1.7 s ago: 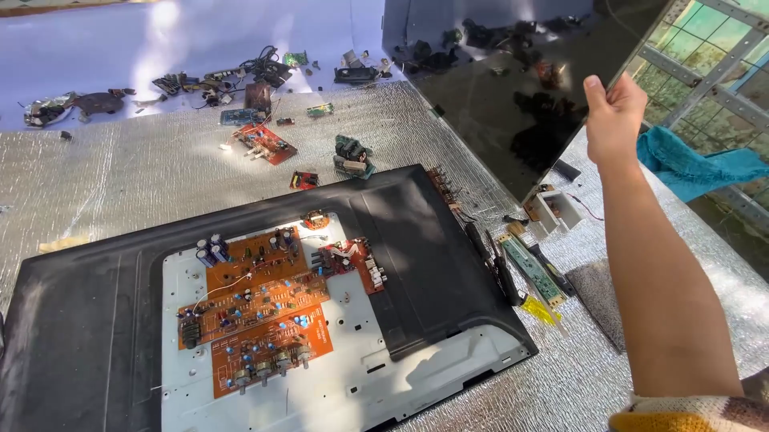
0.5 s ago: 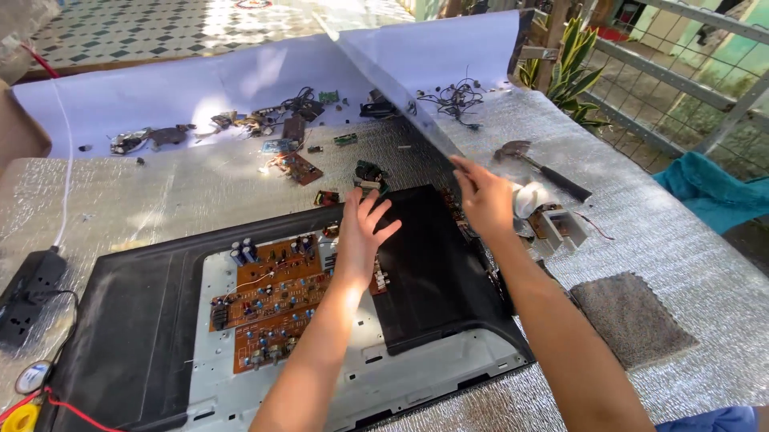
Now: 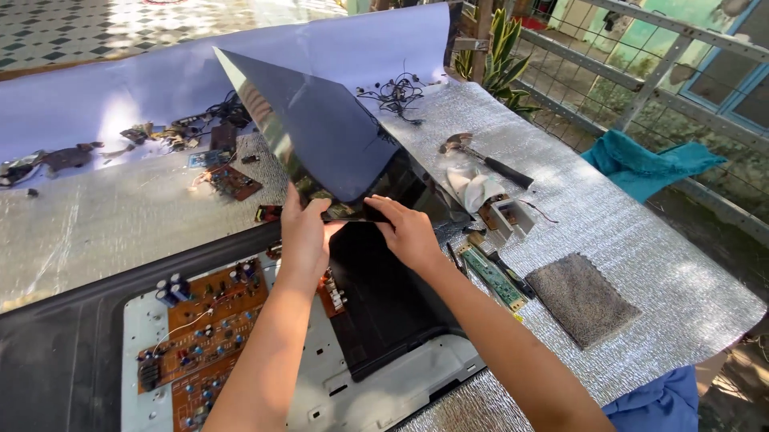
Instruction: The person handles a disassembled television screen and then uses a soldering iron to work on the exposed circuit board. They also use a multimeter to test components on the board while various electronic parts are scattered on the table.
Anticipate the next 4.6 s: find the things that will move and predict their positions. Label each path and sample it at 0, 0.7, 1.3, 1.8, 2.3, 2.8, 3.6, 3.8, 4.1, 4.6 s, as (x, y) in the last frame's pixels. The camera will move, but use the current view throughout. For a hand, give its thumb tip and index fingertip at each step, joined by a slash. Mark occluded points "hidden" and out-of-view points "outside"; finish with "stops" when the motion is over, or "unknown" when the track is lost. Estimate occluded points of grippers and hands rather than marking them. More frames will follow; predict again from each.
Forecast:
dark glossy TV screen panel: (336, 144) (335, 150) (330, 148) (329, 152) (322, 147) (319, 146) (335, 135) (343, 126) (361, 95) (402, 63)
white cloth with green trim: (472, 186) (470, 161) (473, 248) stops
circuit board with metal heatsink: (507, 218) (507, 218) (501, 214) (462, 166) (448, 162) (448, 162) (448, 162) (455, 162) (448, 160) hidden
claw hammer with black grip: (487, 161) (487, 161) (487, 161) (487, 161) (487, 161) (482, 161) (542, 195) stops
left hand: (324, 198)/(291, 179) (301, 219)/(279, 194) (295, 216)/(279, 190) (296, 219)/(271, 196) (300, 205)/(261, 194) (295, 202)/(263, 189) (308, 177)/(280, 146) (319, 152)/(313, 111) (364, 102)/(344, 71) (447, 42)/(417, 32)
right hand: (378, 217)/(367, 197) (474, 178)/(480, 169) (496, 223)/(526, 210) (461, 163)/(482, 169) (457, 149)/(475, 153) (520, 192)/(530, 198) (475, 173)/(489, 176) (460, 168)/(468, 170) (469, 165)/(478, 157) (483, 145)/(477, 136)

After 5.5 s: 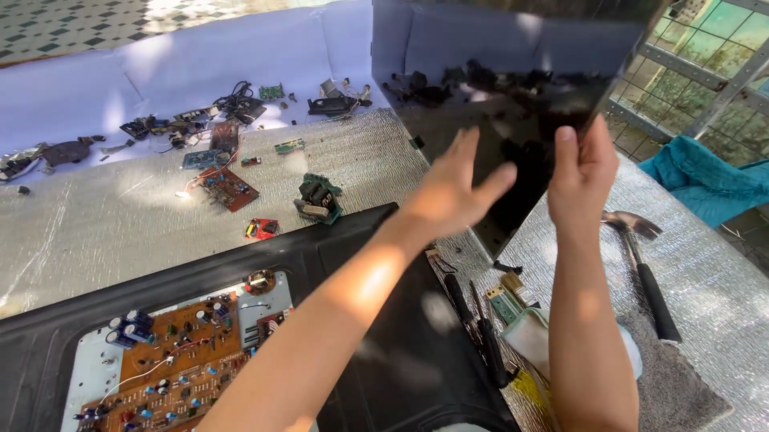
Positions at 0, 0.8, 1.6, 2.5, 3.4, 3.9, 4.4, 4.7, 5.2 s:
dark glossy TV screen panel: (499, 96) (496, 113) (523, 116) (533, 121) (539, 119) (518, 113) (505, 113) stops
left hand: (513, 162)/(481, 132) (480, 280)/(475, 233) (468, 305)/(467, 276) (466, 303)/(463, 279) stops
right hand: (566, 124)/(558, 111) (568, 118)/(557, 99) (634, 119)/(620, 111) (660, 124)/(649, 122) (664, 128)/(702, 126) (630, 126)/(631, 102) (608, 123)/(599, 141) (610, 120)/(599, 129) (606, 118)/(615, 95)

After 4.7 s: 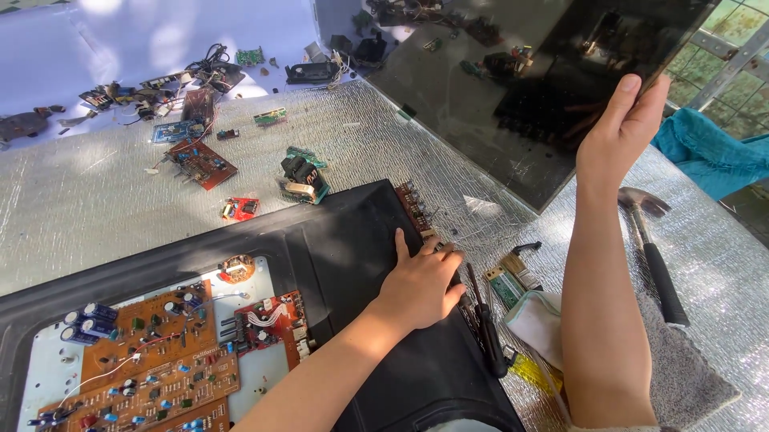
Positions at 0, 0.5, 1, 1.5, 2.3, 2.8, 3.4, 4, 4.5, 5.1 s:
right hand: (636, 80)/(620, 91) (632, 77)/(643, 49) (614, 82)/(663, 58) (627, 83)/(661, 59) (621, 95)/(657, 68) (617, 90)/(634, 61) (606, 80)/(615, 59) (610, 76)/(613, 57) (601, 85)/(620, 67) (611, 106)/(648, 97)

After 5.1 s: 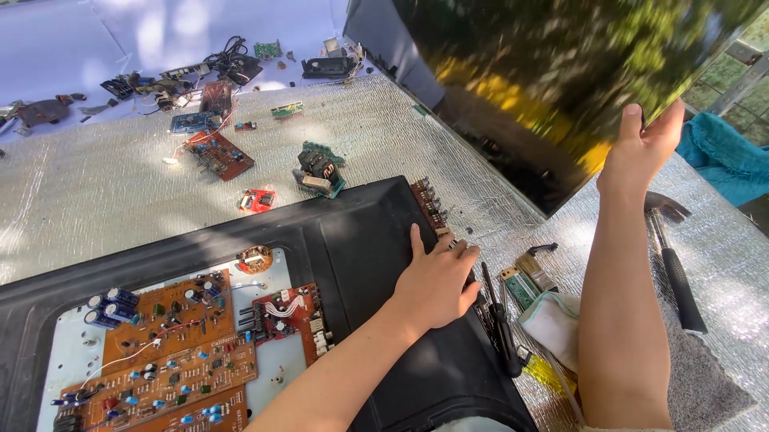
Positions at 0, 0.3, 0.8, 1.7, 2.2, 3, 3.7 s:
dark glossy TV screen panel: (547, 78) (550, 82) (552, 77) (527, 70) (526, 71) (529, 67) (537, 59)
left hand: (478, 284)/(474, 253) (478, 285)/(475, 252) (480, 285)/(475, 253) (480, 284)/(476, 249) (480, 285)/(476, 250) (492, 288)/(491, 248) (445, 422)/(458, 358)
right hand: (634, 106)/(673, 98) (640, 109)/(685, 112) (638, 115)/(683, 103) (622, 102)/(627, 96) (620, 97)/(613, 91) (616, 105)/(624, 104) (607, 117)/(611, 113)

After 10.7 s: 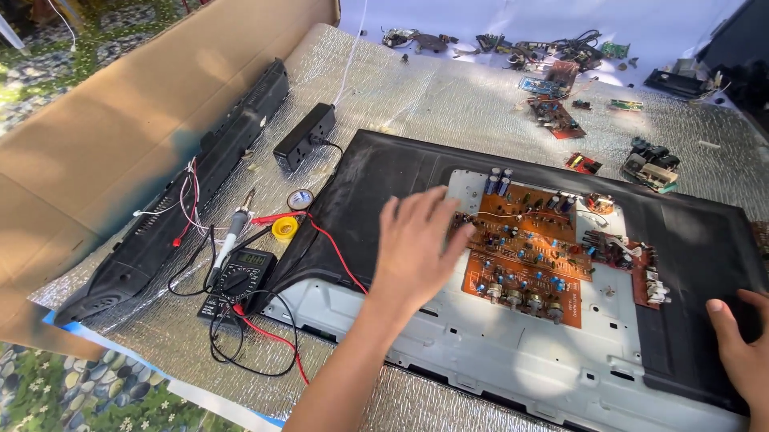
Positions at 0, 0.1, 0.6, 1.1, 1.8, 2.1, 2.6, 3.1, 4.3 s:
white and grey soldering iron: (232, 234) (232, 234) (237, 219) (230, 153) (671, 411) (710, 387) (688, 347) (708, 345) (737, 280)
left hand: (463, 225)/(453, 205) (425, 205)/(416, 189) (237, 228)/(219, 220) (232, 152)/(201, 138) (573, 413)/(552, 397) (505, 280)/(495, 265) (506, 311)/(502, 290) (509, 317)/(507, 300) (494, 295)/(483, 250)
right hand: (717, 302)/(740, 294) (716, 302)/(741, 293) (724, 302)/(759, 294) (731, 304)/outside (591, 363)/(597, 346) (622, 349)/(622, 327) (624, 331)/(648, 319) (611, 315)/(627, 292) (624, 277)/(638, 272)

